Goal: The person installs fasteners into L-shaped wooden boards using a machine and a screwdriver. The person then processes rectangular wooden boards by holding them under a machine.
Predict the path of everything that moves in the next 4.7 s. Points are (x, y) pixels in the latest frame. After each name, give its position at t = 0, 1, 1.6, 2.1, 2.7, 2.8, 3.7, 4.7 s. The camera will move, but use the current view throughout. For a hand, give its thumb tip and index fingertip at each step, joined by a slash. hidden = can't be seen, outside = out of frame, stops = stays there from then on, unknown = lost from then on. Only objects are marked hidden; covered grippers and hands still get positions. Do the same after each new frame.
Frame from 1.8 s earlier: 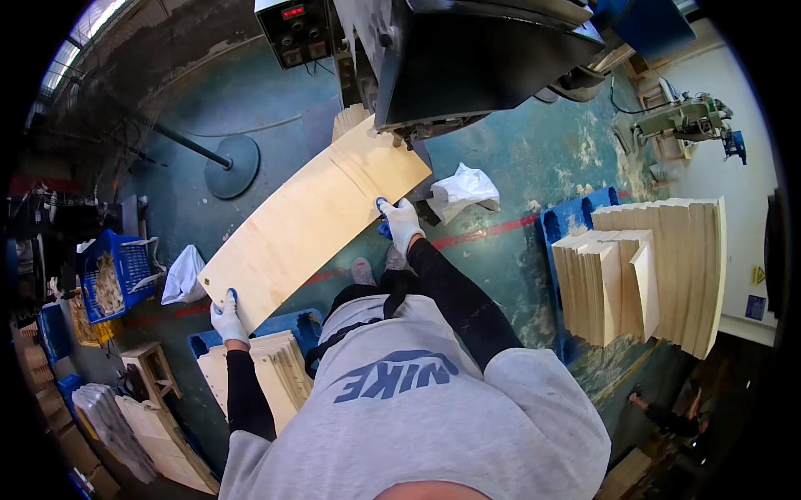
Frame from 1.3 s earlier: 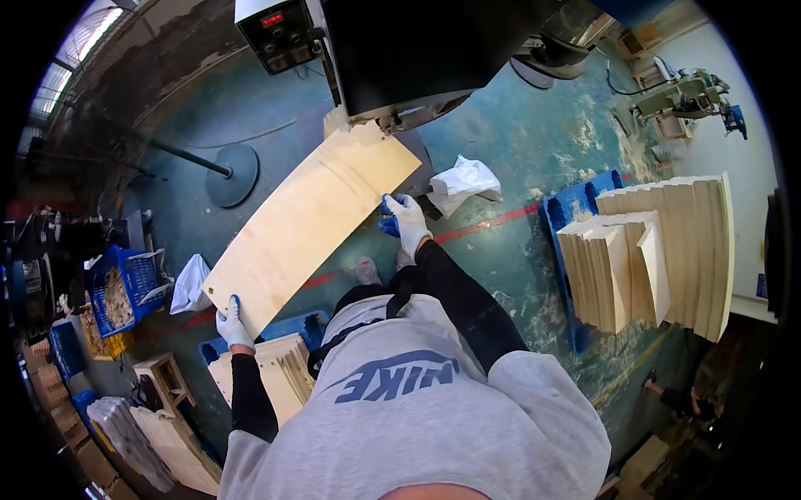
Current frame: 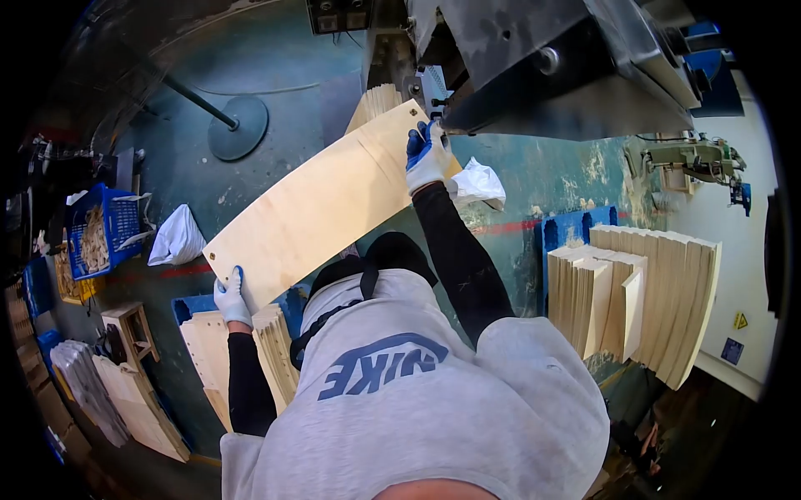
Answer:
rectangular plywood board with corner holes: (325, 204) (319, 193) (302, 202) (296, 202) (296, 201) (293, 198) (315, 247) (325, 222)
left hand: (236, 269)/(230, 267) (229, 246)/(226, 245) (224, 253)/(215, 254) (227, 252)/(218, 254) (227, 250)/(219, 251) (224, 249)/(217, 250) (270, 305)/(264, 308) (243, 296)/(245, 292)
right hand: (433, 125)/(434, 125) (439, 126)/(430, 123) (440, 120)/(432, 121) (440, 118)/(429, 119) (434, 122)/(423, 119) (438, 122)/(426, 120) (396, 128)/(383, 128) (391, 293)/(386, 278)

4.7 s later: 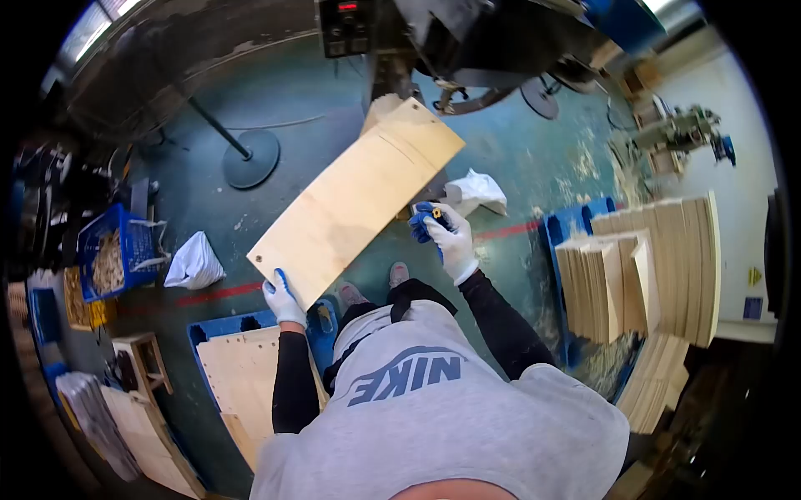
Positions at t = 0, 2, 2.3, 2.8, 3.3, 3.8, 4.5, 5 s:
rectangular plywood board with corner holes: (354, 200) (359, 196) (360, 198) (362, 196) (352, 171) (351, 169) (324, 214) (350, 291)
small brass fastener: (436, 214) (602, 112) hidden hidden hidden hidden hidden hidden
left hand: (276, 271)/(276, 271) (274, 256)/(277, 257) (278, 268)/(278, 279) (278, 265)/(273, 269) (254, 224)/(248, 226) (249, 214)/(244, 216) (235, 284)/(239, 277) (318, 386)/(311, 375)
right hand: (425, 220)/(419, 209) (588, 108)/(594, 98) unknown

